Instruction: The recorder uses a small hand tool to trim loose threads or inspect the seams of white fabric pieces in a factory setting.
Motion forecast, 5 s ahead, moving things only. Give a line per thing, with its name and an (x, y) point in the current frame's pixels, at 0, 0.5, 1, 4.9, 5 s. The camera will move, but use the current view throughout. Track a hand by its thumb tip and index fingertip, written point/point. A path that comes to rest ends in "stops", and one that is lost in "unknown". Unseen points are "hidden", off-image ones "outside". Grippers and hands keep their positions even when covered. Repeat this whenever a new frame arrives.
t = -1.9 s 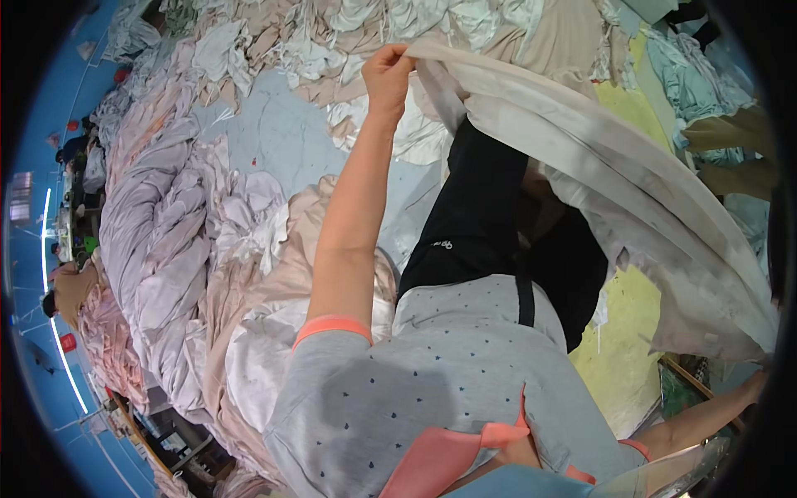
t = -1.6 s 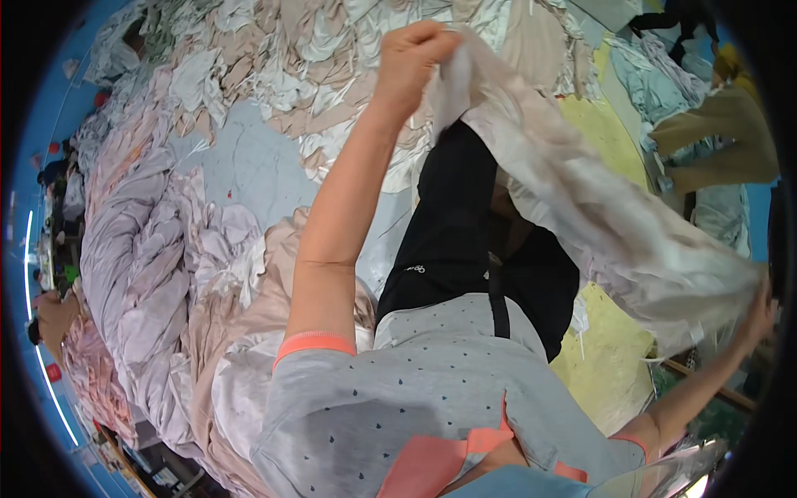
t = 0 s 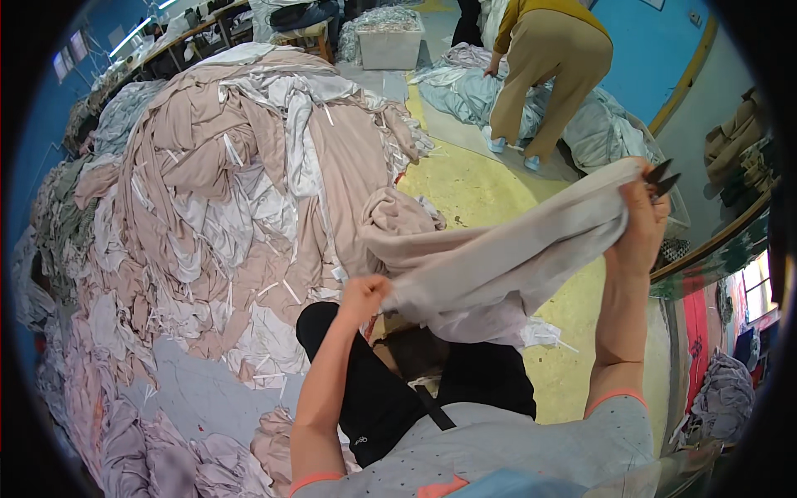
small black thread snips: (658, 182) (669, 203) (573, 174) (374, 443) (385, 441)
beige and white fabric piece: (498, 261) (445, 250) (395, 289) (420, 333) (418, 334)
left hand: (387, 289)/(386, 286) (163, 183)/(172, 186) (212, 308)/(216, 310) (422, 352)/(433, 326) (416, 351)/(426, 330)
right hand: (628, 181)/(622, 168) (644, 197)/(638, 182) (551, 173)/(546, 175) (381, 464)/(374, 465) (389, 459)/(380, 460)

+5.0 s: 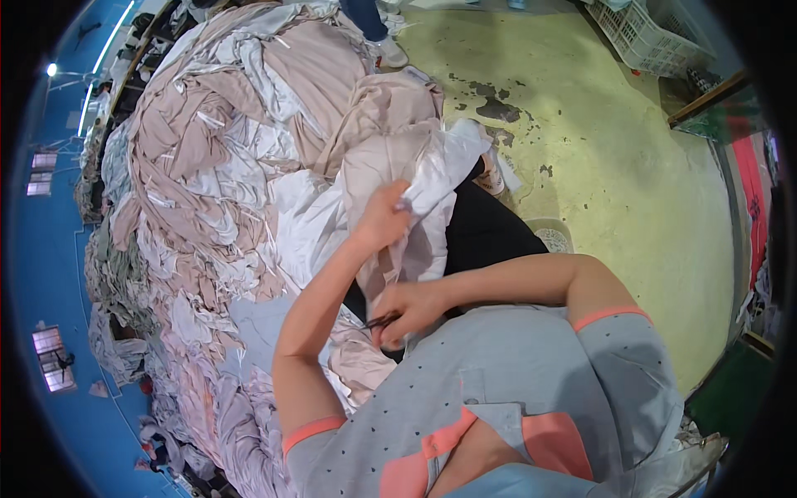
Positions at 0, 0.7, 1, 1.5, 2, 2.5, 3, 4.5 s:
small black thread snips: (381, 321) (437, 176) (445, 203) (413, 155) (422, 149) (432, 143) (442, 136) (422, 45)
beige and white fabric piece: (392, 199) (358, 262) (376, 236) (327, 260) (319, 290) (367, 265) (359, 248) (333, 239)
left hand: (407, 218)/(413, 193) (256, 376)/(256, 372) (371, 268)/(343, 233) (191, 339)/(192, 328) (208, 456)/(208, 463) (321, 337)/(314, 333) (363, 291)/(346, 288) (258, 422)/(262, 423)
right hand: (387, 341)/(382, 343) (419, 195)/(419, 172) (431, 217)/(431, 211) (396, 167)/(390, 158) (386, 152)/(375, 139) (429, 156)/(428, 149) (425, 141)/(426, 141) (416, 50)/(406, 44)

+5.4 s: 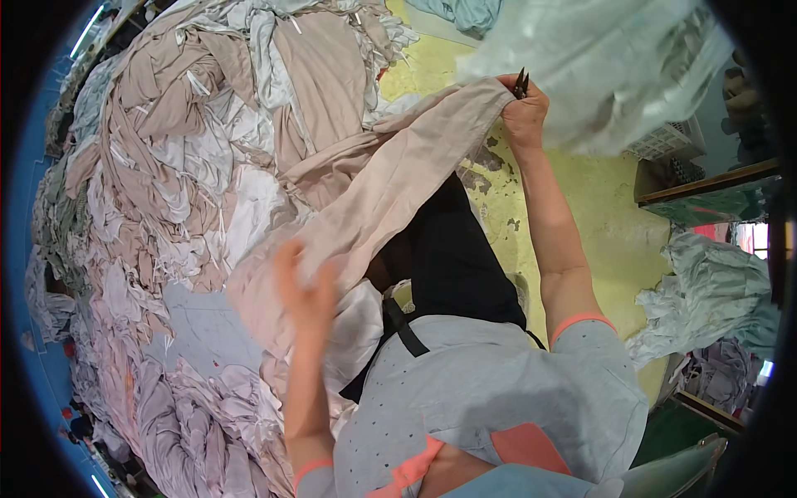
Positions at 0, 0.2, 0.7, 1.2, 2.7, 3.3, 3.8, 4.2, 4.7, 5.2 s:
small black thread snips: (521, 85) (512, 90) (454, 102) (456, 89) (308, 117) (316, 121) (436, 94) (427, 116) (420, 116) (419, 117)
beige and white fabric piece: (367, 205) (356, 218) (333, 187) (323, 208) hidden (310, 476) (268, 441) stops
left hand: (324, 266)/(293, 243) (439, 183)/(413, 146) (247, 150)/(263, 143) (211, 202)/(226, 195) unknown
right hand: (491, 86)/(496, 83) (479, 94)/(483, 90) (438, 113)/(442, 112) (439, 102)/(445, 108) (291, 143)/(290, 144) (310, 137)/(325, 138) (422, 105)/(429, 113) (413, 119)/(417, 125) (410, 121)/(409, 123) (410, 122)/(408, 123)

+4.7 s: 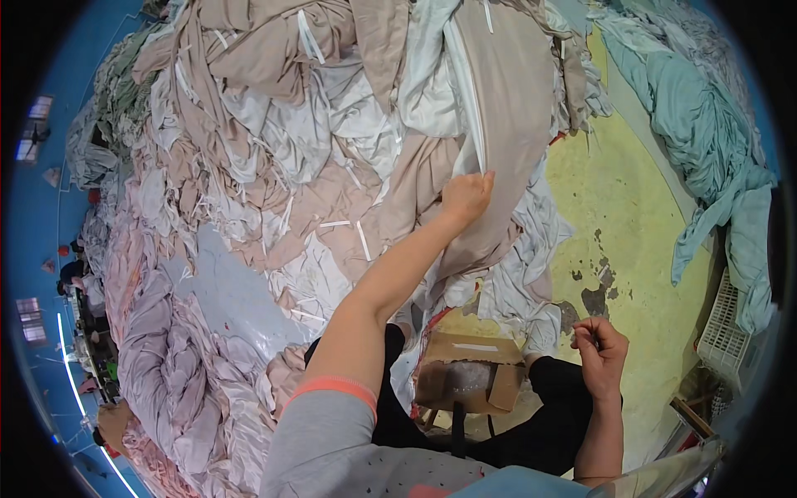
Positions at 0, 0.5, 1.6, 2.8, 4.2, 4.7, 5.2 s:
small black thread snips: (594, 337) (592, 337) (507, 300) (532, 494) hidden hidden (647, 466)
beige and white fabric piece: (380, 50) (382, 53) (184, 460) outside (509, 414) outside outside
left hand: (487, 171)/(474, 188) (408, 81)/(391, 81) (403, 363)/(407, 383) (348, 311)/(414, 303) (585, 481)/(559, 474) (171, 277)/(182, 263) (505, 458)/(542, 424)
right hand: (580, 333)/(578, 332) (579, 331)/(576, 330) (468, 303)/(462, 281) (515, 493)/(505, 490) (661, 495)/(664, 483) (683, 488)/(692, 471) (501, 482)/(510, 462)

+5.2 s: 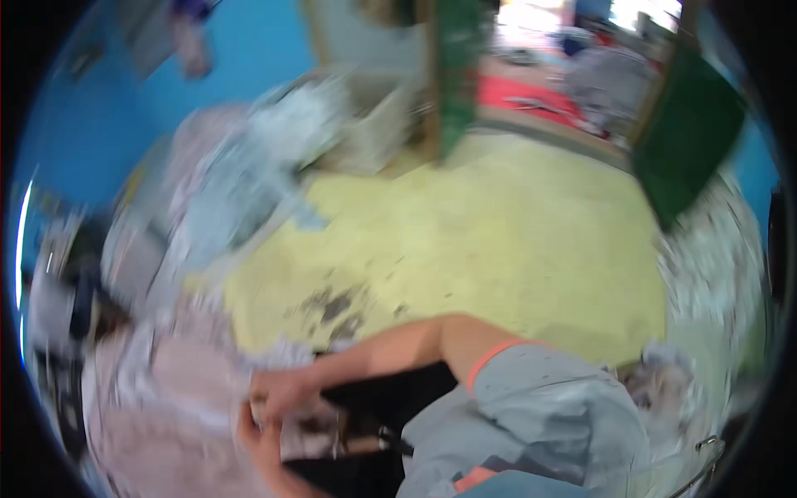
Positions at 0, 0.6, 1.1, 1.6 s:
small black thread snips: (283, 295) (304, 336) (255, 350) (234, 363)
beige and white fabric piece: (199, 442) (294, 363) (275, 372) (257, 390)
left hand: (278, 413)/(250, 394) (239, 392)/(236, 394) (203, 421)/(199, 419) (159, 391)/(146, 384)
right hand: (273, 419)/(269, 412) (319, 342)/(318, 332) (270, 350)/(271, 344) (248, 362)/(246, 356)

